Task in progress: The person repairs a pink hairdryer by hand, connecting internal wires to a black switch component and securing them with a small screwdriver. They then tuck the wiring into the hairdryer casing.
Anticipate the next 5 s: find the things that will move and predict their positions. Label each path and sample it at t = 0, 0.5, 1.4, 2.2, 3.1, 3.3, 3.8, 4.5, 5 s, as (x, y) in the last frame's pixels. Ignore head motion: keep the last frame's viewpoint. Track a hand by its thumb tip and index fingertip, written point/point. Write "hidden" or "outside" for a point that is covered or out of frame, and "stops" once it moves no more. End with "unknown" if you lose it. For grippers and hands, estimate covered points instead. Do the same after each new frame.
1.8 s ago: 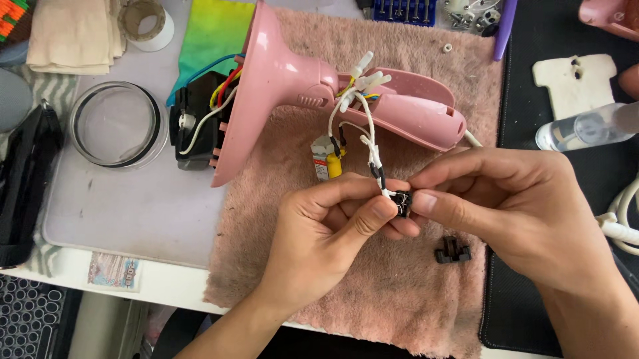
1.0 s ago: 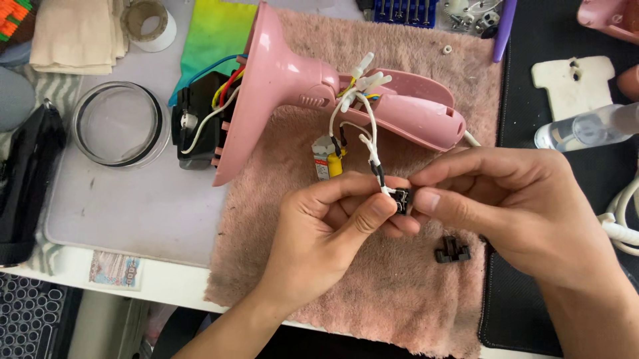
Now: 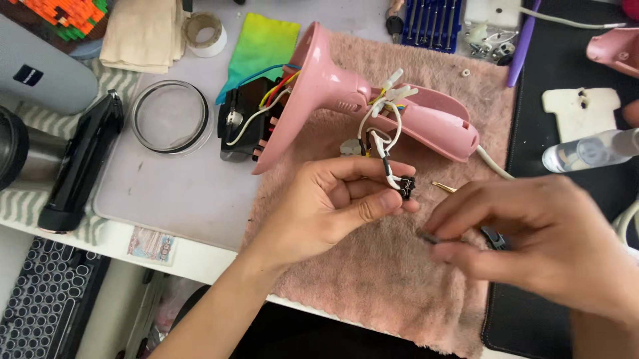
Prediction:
small black switch cover: (428, 237) (458, 181) (461, 175) (488, 178) (426, 196) (423, 195) (440, 184) (483, 174) (444, 190)
right hand: (434, 257)/(441, 250) (476, 187)/(461, 175) (462, 198)/(464, 157) (497, 190)/(480, 158) (426, 214)/(428, 179) (420, 214)/(425, 178) (439, 202)/(441, 170) (476, 181)/(488, 143) (457, 190)/(453, 177)

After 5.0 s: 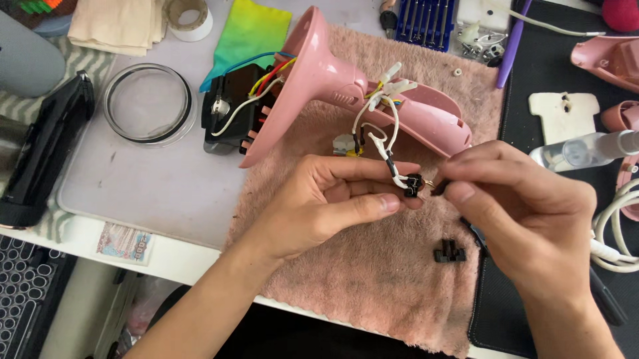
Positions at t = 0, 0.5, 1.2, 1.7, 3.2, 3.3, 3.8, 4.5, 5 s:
black switch with white wires: (412, 185) (411, 191) (402, 193) (403, 186) (418, 184) (419, 184) (450, 171) (507, 141) (575, 83)
small black switch cover: (439, 187) (420, 194) (409, 194) (410, 185) (411, 191) (412, 191) (443, 174) (493, 136) hidden
yellow and grey wired component: (346, 147) (346, 147) (346, 147) (346, 147) (346, 147) (346, 147) (346, 147) (345, 163) (384, 188)
left hand: (396, 210)/(419, 172) (396, 217)/(416, 174) (403, 212)/(411, 184) (404, 208)/(410, 163) (401, 203)/(401, 185) (400, 208)/(400, 187) (413, 209)/(407, 201) (369, 172)/(347, 155) (400, 206)/(389, 178)
right hand: (452, 188)/(449, 174) (431, 197)/(425, 181) (418, 187)/(412, 175) (414, 189)/(416, 177) (424, 194)/(416, 191) (426, 195)/(416, 187) (438, 187)/(438, 173) (492, 153)/(487, 124) (507, 89)/(513, 63)

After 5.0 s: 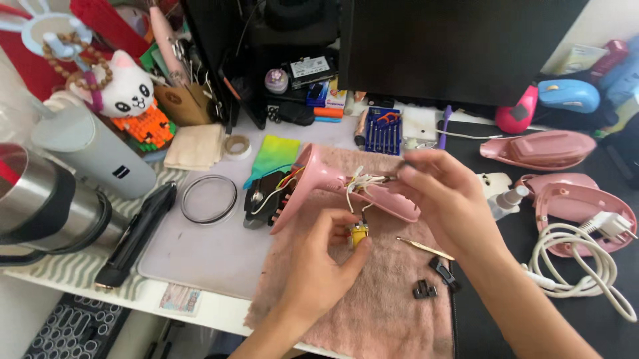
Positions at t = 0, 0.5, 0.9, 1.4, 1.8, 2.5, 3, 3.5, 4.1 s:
pink hairdryer body: (337, 182) (337, 182) (341, 182) (339, 186) (339, 190) (349, 195) (339, 198) stops
black switch with white wires: (404, 168) (411, 183) (423, 215) stops
black heating unit: (265, 199) (265, 199) (265, 199) (265, 199) (265, 199) (282, 225) (290, 212) (291, 208) (294, 202)
left hand: (365, 240)/(356, 224) (332, 212)/(327, 128) (325, 189)/(330, 176) (331, 204)/(320, 172) (338, 210)/(340, 181) (323, 243)/(330, 175) (304, 237)/(314, 179) (305, 229)/(310, 175) (305, 231)/(317, 169)
right hand: (406, 173)/(406, 161) (406, 152)/(393, 140) (403, 216)/(399, 166) (387, 223)/(393, 167) (401, 235)/(396, 176) (340, 225)/(345, 177) (328, 216)/(326, 186) (326, 214)/(329, 176) (330, 210)/(332, 176)

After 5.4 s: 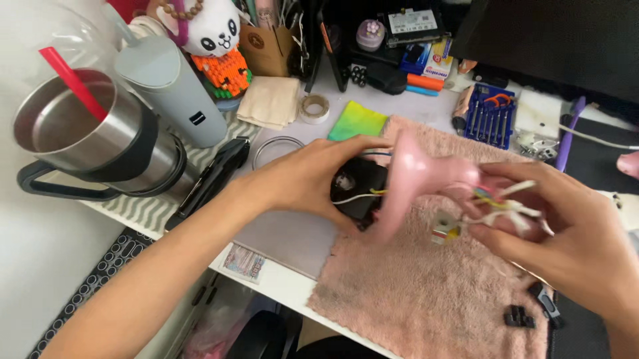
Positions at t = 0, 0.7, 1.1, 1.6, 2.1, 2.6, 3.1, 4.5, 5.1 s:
pink hairdryer body: (449, 179) (500, 220) (475, 217) (445, 217) (460, 215) (492, 206) (492, 222) (511, 211) (515, 201)
black switch with white wires: (599, 265) (599, 265) (599, 265) (599, 265) (599, 265) (599, 265) (599, 265) (555, 313) (553, 326)
black heating unit: (357, 189) (376, 224) (365, 211) (359, 208) (373, 195) (393, 176) stops
left hand: (355, 239)/(392, 147) (355, 265)/(389, 188) (337, 249)/(383, 174) (339, 245)/(396, 177) (441, 225)/(451, 194) (463, 218)/(459, 173) (467, 231)/(464, 189) (496, 278)/(503, 260) (502, 232)/(501, 189)
right hand: (472, 236)/(480, 175) (529, 257)/(519, 197) (515, 250)/(508, 181) (477, 248)/(473, 192) (469, 262)/(480, 177) (566, 309)/(595, 184) (546, 279)/(563, 254) (516, 358)/(532, 269) (575, 248)/(590, 212)

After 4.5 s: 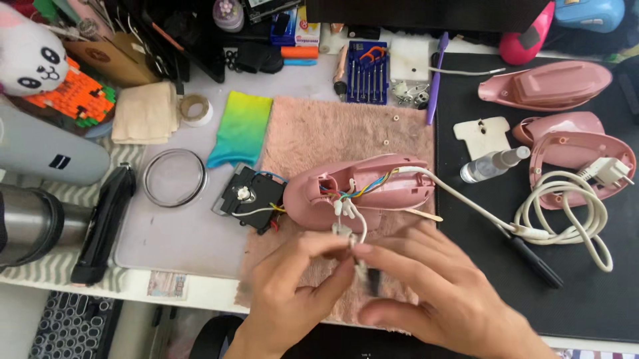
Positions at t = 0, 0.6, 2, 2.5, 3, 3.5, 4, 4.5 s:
black switch with white wires: (373, 280) (385, 284) (435, 172) (414, 159) (422, 141) (367, 110) (336, 97) (309, 120)
yellow and grey wired component: (344, 233) (344, 233) (344, 233) (344, 233) (344, 233) (344, 233) (423, 222) (430, 203)
left hand: (349, 254)/(347, 240) (348, 213)/(340, 175) (348, 161)/(343, 167) (343, 162)/(342, 163) (312, 180)/(317, 157) (381, 248)/(352, 213) (424, 223)/(428, 197) (419, 192)/(423, 187)
right hand: (360, 319)/(360, 246) (413, 205)/(415, 174) (424, 183)/(385, 135) (402, 203)/(415, 182) (407, 171)/(406, 172) (364, 149)/(366, 141) (348, 125)/(347, 114) (331, 133)/(329, 130)

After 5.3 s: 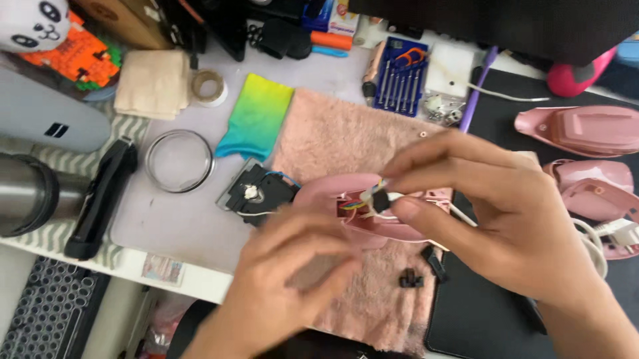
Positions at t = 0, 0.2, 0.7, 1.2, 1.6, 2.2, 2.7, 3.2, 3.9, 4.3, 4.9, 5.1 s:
black switch with white wires: (380, 200) (383, 204) (370, 193) (345, 205) (329, 213) (335, 217) hidden hidden (323, 218) (322, 220) (330, 216) (330, 217)
yellow and grey wired component: (429, 237) (422, 232) (404, 219) hidden hidden hidden hidden hidden hidden hidden hidden hidden
left hand: (359, 259)/(354, 249) (354, 234)/(357, 200) (352, 205)/(371, 185) (348, 202)/(370, 191) (329, 194)/(374, 189) (340, 194)/(360, 191) (323, 187)/(365, 186) (336, 196)/(372, 185) (332, 199)/(374, 179) (322, 198)/(375, 187) (322, 199)/(366, 188) (311, 183)/(351, 178)
right hand: (396, 205)/(387, 196) (399, 219)/(394, 191) (392, 204)/(384, 193) (388, 198)/(351, 218) (337, 225)/(338, 218) (368, 212)/(328, 210) (350, 191)/(343, 210) (345, 197)/(336, 212) (348, 197)/(337, 211) (346, 195)/(335, 216) (336, 201)/(337, 214) (330, 225)/(322, 212)

